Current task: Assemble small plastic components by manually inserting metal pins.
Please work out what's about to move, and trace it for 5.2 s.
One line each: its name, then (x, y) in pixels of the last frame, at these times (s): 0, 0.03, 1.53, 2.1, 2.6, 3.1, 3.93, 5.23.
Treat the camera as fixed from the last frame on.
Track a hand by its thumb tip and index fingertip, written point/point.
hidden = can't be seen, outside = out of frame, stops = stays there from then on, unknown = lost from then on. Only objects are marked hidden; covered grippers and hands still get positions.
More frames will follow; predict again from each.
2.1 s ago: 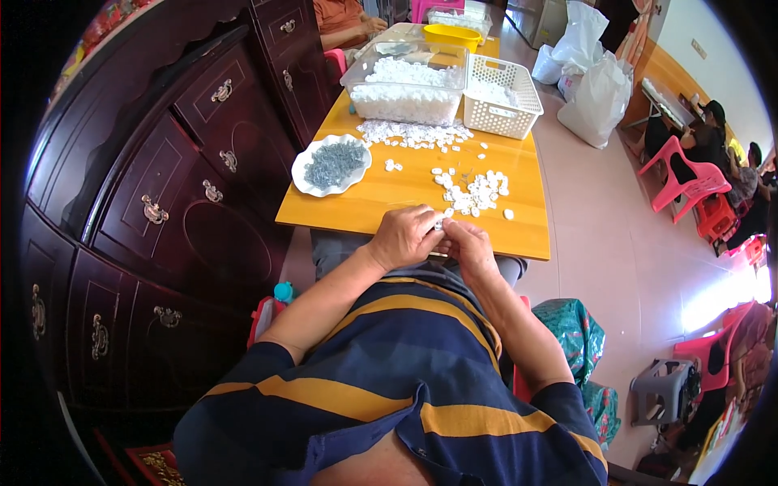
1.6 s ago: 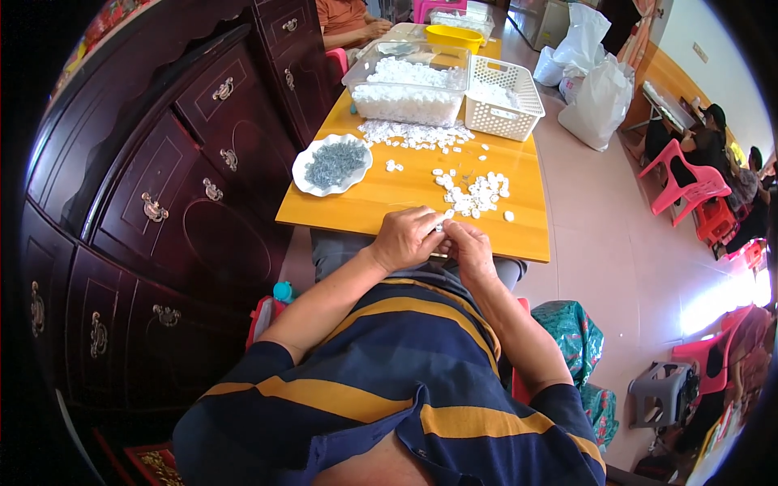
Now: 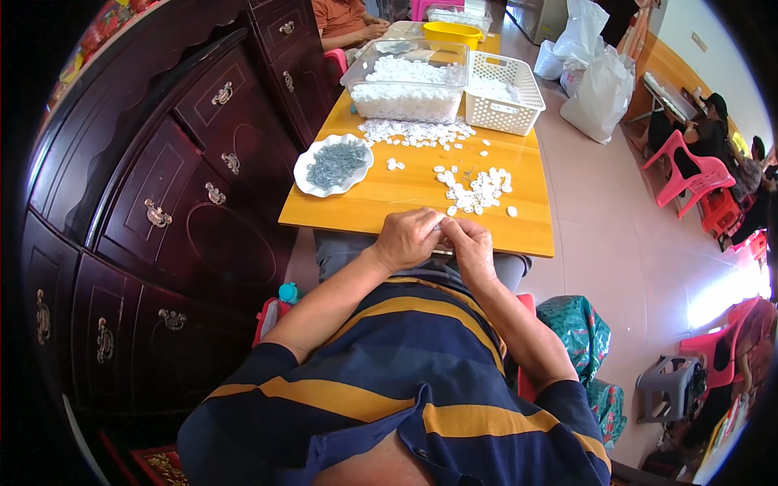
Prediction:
white plastic cap piece: (438, 226) (437, 226) (439, 223) (516, 216) (516, 224) stops
left hand: (442, 230)/(442, 220) (441, 230)/(442, 220) (448, 232)/(446, 220) (457, 219)/(456, 215) (464, 207)/(458, 207) (450, 213)/(447, 211) (442, 205)/(437, 205) (449, 214)/(452, 209)
right hand: (446, 221)/(439, 236) (446, 221)/(439, 237) (450, 222)/(439, 229) (519, 212)/(518, 220) (522, 218)/(528, 223) (479, 213)/(480, 212) (473, 219)/(478, 220) (459, 222)/(461, 214)

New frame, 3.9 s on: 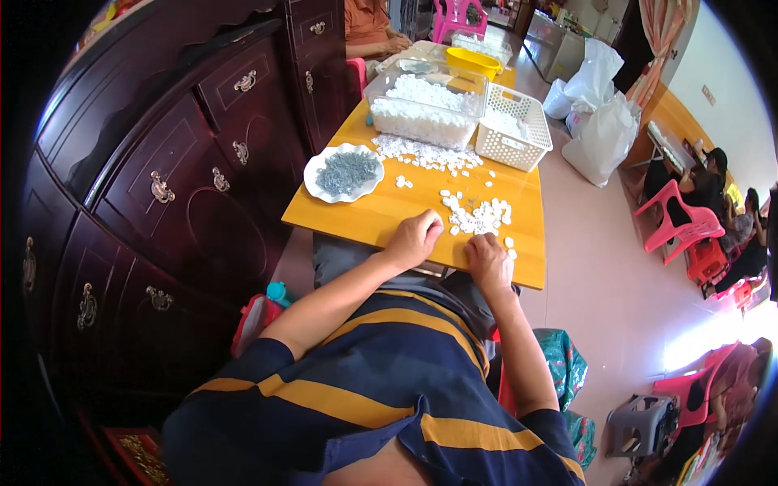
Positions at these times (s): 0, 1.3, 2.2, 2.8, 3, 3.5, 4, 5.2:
white plastic cap piece: hidden (455, 247) (453, 252) (469, 243) (471, 241) (469, 243) (468, 242) (458, 246)
left hand: (443, 228)/(438, 227) (448, 238)/(451, 233) (449, 247)/(454, 239) (446, 234)/(446, 224) (456, 231)/(451, 222) (452, 227)/(450, 224) (442, 234)/(437, 233) (452, 244)/(451, 242)
right hand: (469, 245)/(474, 247) (457, 247)/(459, 239) (451, 254)/(460, 250) (471, 242)/(474, 238) (473, 242)/(474, 239) (473, 241)/(473, 242) (473, 239)/(472, 240) (460, 248)/(467, 238)

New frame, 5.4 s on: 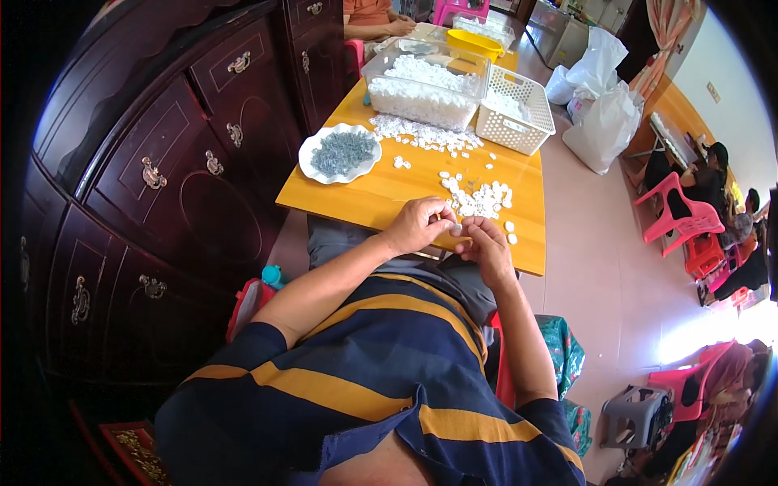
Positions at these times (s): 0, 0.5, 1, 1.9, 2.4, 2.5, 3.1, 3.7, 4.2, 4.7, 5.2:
small white two-hole plastic insert: hidden hidden (438, 220) (448, 218) (448, 218) (448, 217) (451, 219) (452, 221) stops
left hand: (449, 224)/(450, 221) (447, 223)/(447, 217) (441, 223)/(437, 215) (447, 219)/(451, 214) (446, 222)/(453, 216) (445, 222)/(452, 214) (449, 226)/(454, 214) (451, 228)/(456, 217) (454, 230)/(457, 219) (456, 232)/(459, 224) (458, 239)/(464, 215)

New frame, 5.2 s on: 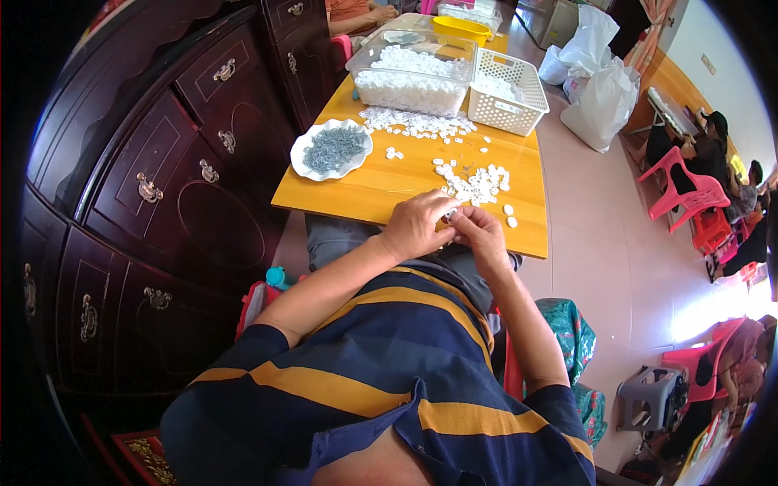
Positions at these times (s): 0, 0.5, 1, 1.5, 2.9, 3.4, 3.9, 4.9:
white plastic cap piece: (450, 215) (450, 216) (454, 218) (471, 220) (470, 207) (470, 207) (468, 206) (499, 224)
small white two-hole plastic insert: (449, 215) (449, 216) (452, 218) (471, 220) (470, 207) (470, 207) (468, 206) (499, 224)
left hand: (455, 226)/(459, 202) (455, 224)/(456, 206) (457, 225)/(456, 211) (472, 224)/(474, 208) (467, 210)/(475, 195) (469, 209)/(474, 195) (467, 209)/(473, 196) (459, 182)/(454, 179)
right hand: (457, 213)/(451, 216) (459, 212)/(451, 219) (463, 215)/(456, 226) (478, 221)/(468, 227) (480, 207)/(468, 214) (479, 209)/(468, 214) (478, 206)/(466, 215) (504, 219)/(509, 225)

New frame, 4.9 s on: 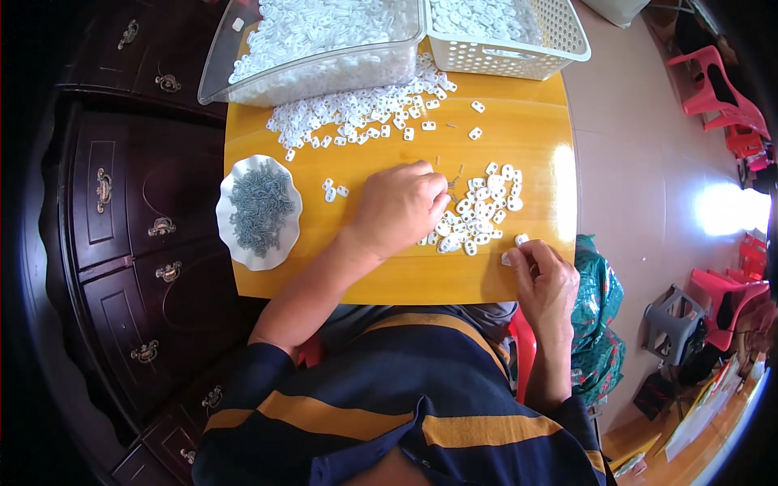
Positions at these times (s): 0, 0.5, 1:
right hand: (514, 252)/(522, 256) (473, 256)/(483, 255) (456, 250)/(463, 240)

